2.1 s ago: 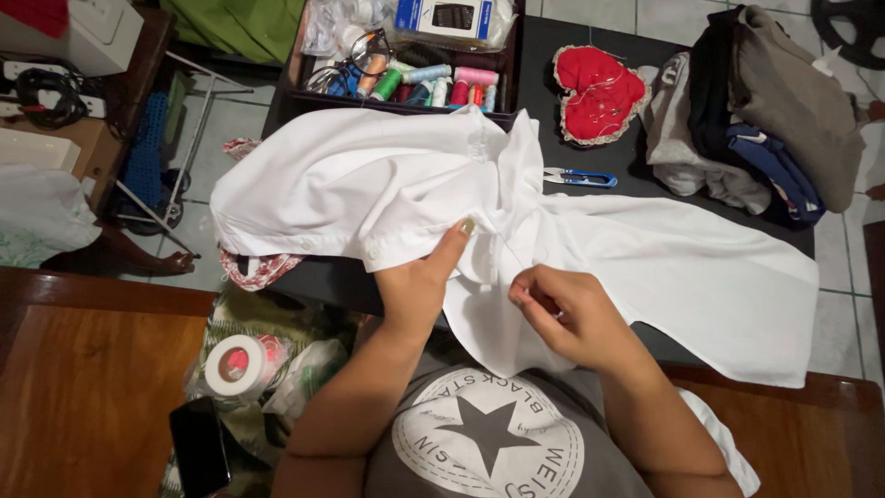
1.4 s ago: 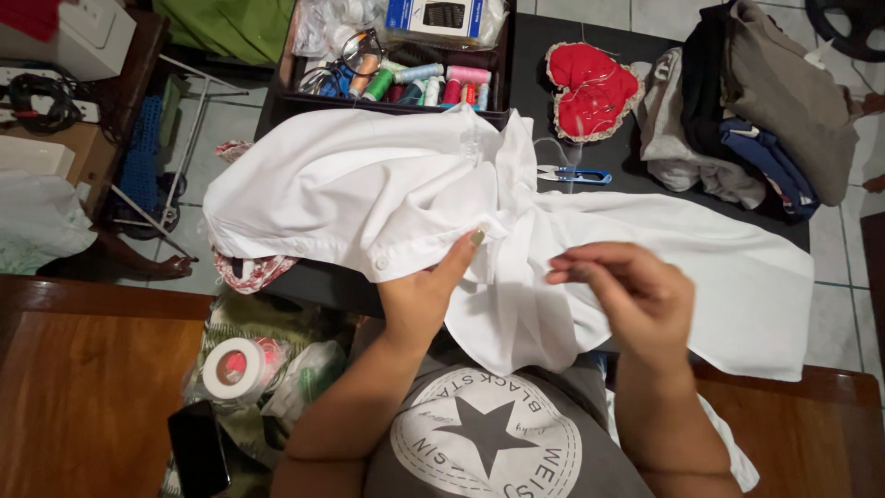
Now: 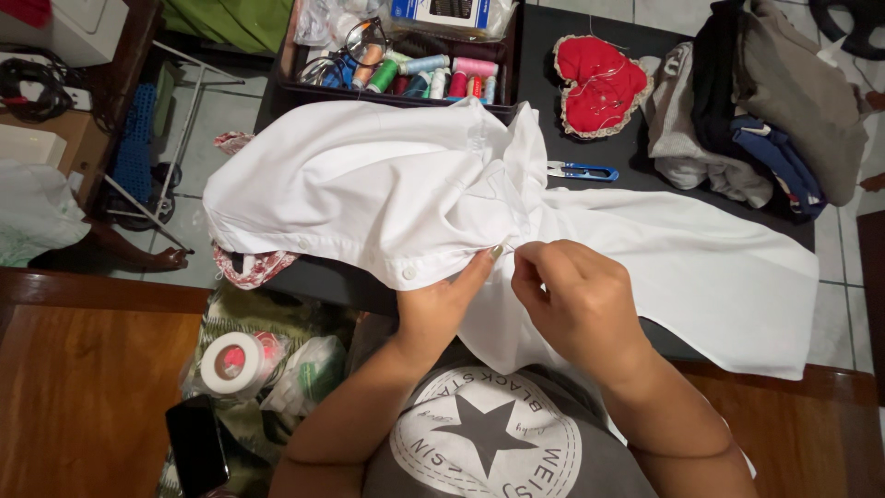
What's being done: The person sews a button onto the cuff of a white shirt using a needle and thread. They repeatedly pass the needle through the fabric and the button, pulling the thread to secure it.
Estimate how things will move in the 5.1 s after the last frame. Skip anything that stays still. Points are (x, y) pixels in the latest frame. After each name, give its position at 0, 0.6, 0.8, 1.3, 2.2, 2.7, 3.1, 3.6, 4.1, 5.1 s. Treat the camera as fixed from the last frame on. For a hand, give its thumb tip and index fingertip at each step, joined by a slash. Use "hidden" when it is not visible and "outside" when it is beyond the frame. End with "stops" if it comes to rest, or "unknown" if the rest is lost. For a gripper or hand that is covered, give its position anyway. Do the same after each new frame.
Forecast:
sewing needle with white thread: (509, 249) (497, 250) (501, 261) (502, 264) (776, 210) (518, 229) (540, 227) (644, 203) (629, 197) (509, 277)
left hand: (488, 258)/(478, 234) (483, 251)/(481, 241) (477, 253)/(481, 245) (480, 258)/(487, 249) (450, 227)/(459, 232) (452, 236)/(460, 227) (450, 231)/(462, 232) (455, 235)/(466, 239) (465, 243)/(469, 240) (461, 235)/(458, 219)
right hand: (521, 265)/(525, 260) (517, 289)/(511, 277) (508, 264)/(495, 250) (503, 255)/(501, 251) (779, 217)/(774, 219) (540, 240)/(529, 225) (557, 231)/(550, 225) (657, 199)/(657, 200) (636, 200)/(633, 202) (528, 278)/(521, 270)

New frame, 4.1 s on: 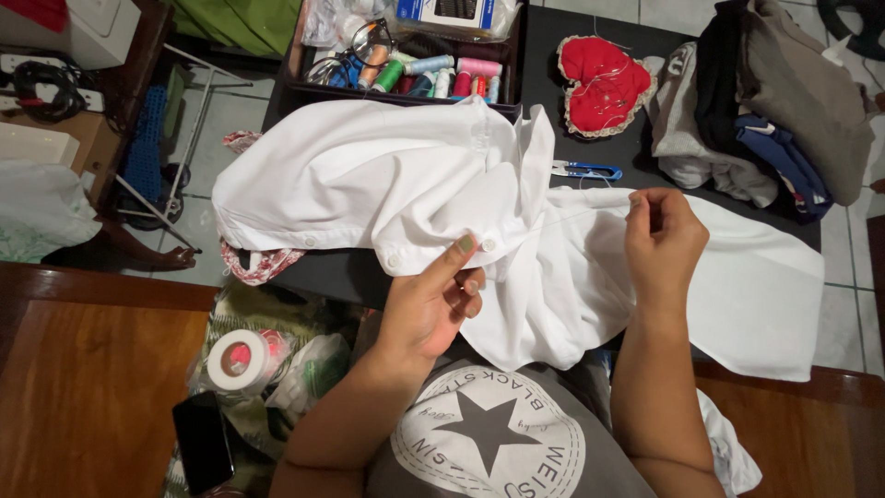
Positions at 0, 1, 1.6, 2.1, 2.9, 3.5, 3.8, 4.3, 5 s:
sewing needle with white thread: (633, 195) (510, 276) (484, 256) (485, 252) (491, 254) (491, 252) (490, 251) (484, 251) (479, 247)
left hand: (466, 241)/(470, 238) (462, 234)/(459, 217) (461, 246)/(458, 229) (462, 245)/(457, 225) (463, 250)/(460, 232) (460, 250)/(459, 233) (459, 249)/(458, 231) (456, 251)/(455, 231) (468, 248)/(461, 223)
right hand: (640, 198)/(637, 200) (530, 277)/(522, 269) (491, 255)/(491, 251) (492, 249)/(487, 241) (494, 247)/(490, 238) (497, 248)/(489, 238) (496, 248)/(490, 240) (491, 252)/(493, 241) (494, 252)/(497, 232)

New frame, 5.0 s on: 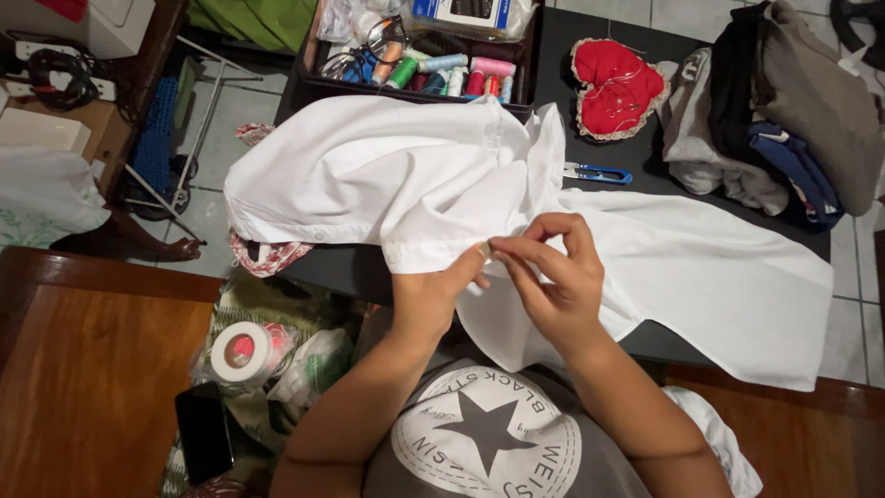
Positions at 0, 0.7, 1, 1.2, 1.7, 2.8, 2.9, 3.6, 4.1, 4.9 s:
sewing needle with white thread: (491, 248) (601, 259) (612, 235) (523, 231) (539, 240) (518, 253) (510, 250) (502, 248) (487, 242) (496, 252)
left hand: (479, 249)/(473, 224) (419, 215)/(408, 187) (441, 220)/(436, 206) (465, 239)/(458, 224) (467, 235)/(458, 217) (474, 242)/(462, 229) (473, 244)/(460, 228) (482, 248)/(474, 228) (465, 242)/(454, 224) (472, 242)/(471, 238)
right hand: (506, 253)/(509, 233) (595, 279)/(595, 266) (619, 251)/(613, 229) (541, 248)/(533, 229) (549, 245)/(548, 244) (534, 256)/(532, 246) (524, 256)/(524, 248) (520, 269)/(515, 244) (518, 280)/(519, 255) (502, 249)/(498, 243)

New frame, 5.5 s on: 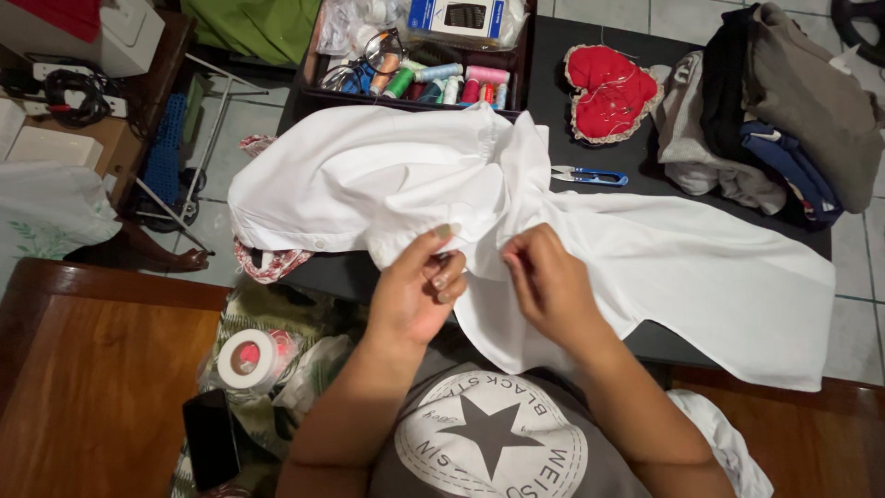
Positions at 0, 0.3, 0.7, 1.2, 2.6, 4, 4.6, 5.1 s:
sewing needle with white thread: (505, 252) (644, 231) (829, 228) (503, 259) (579, 229) (485, 259) stops
left hand: (440, 235)/(451, 239) (428, 225)/(429, 238) (413, 211)/(416, 224) (440, 229)/(452, 230) (464, 246)/(473, 248) (455, 254)/(459, 237) stops
right hand: (506, 257)/(514, 252) (636, 232)/(638, 239) (817, 238)/(818, 245) (527, 270)/(513, 258) (580, 233)/(586, 236) (493, 256)/(488, 246) stops

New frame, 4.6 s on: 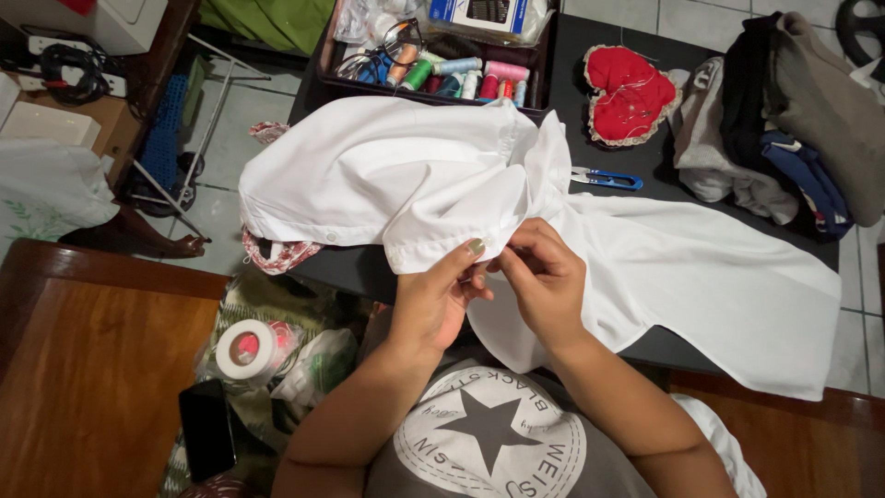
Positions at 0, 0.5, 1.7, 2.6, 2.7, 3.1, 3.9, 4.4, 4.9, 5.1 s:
sewing needle with white thread: (499, 253) (501, 255) (504, 255) (649, 248) (706, 242) (541, 243) (523, 273) (596, 209) (519, 254) (513, 251)
left hand: (472, 248)/(475, 233) (472, 251)/(477, 236) (482, 253)/(482, 236) (429, 212)/(429, 198) (425, 210)/(425, 199) (469, 234)/(465, 220) (472, 241)/(467, 224) (470, 246)/(466, 226) (477, 252)/(469, 233) (477, 252)/(470, 233)
right hand: (503, 250)/(496, 243) (504, 249)/(498, 243) (509, 251)/(526, 239) (655, 253)/(653, 256) (708, 242)/(709, 244) (570, 258)/(553, 240) (534, 275)/(537, 278) (624, 229)/(605, 202) (540, 267)/(534, 252) (535, 263)/(528, 249)

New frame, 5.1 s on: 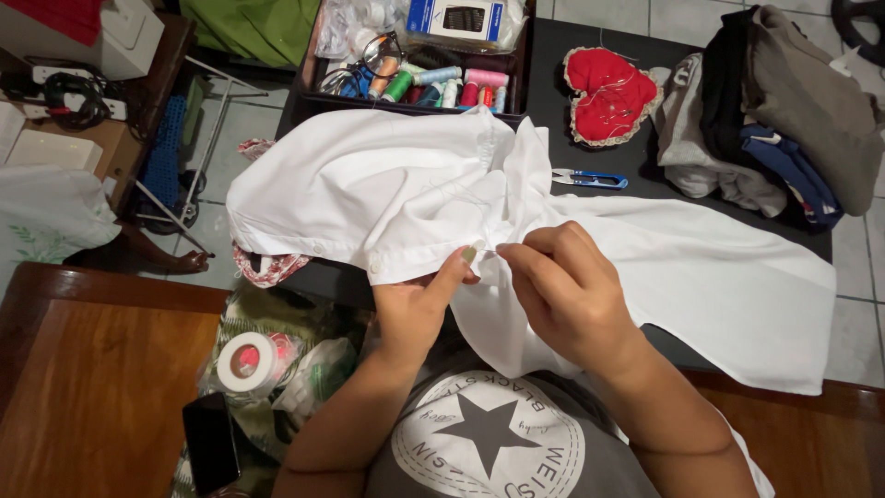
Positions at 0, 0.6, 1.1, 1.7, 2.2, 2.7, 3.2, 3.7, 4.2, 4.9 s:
sewing needle with white thread: (494, 250) (487, 252) (479, 251) (477, 250) (487, 255) (502, 248) (721, 217) (508, 240) (569, 215) (614, 205)
left hand: (463, 254)/(455, 235) (466, 257)/(459, 235) (456, 249)/(449, 224) (452, 247)/(459, 239) (462, 252)/(475, 249) (453, 244)/(467, 242) (431, 231)/(446, 229) (449, 239)/(462, 238) stops
right hand: (517, 261)/(507, 247) (510, 273)/(495, 249) (513, 278)/(507, 260) (488, 254)/(477, 244) (493, 252)/(487, 245) (510, 253)/(511, 250) (740, 221)/(734, 228) (522, 246)/(508, 236) (580, 218)/(582, 222) (609, 230)/(617, 204)

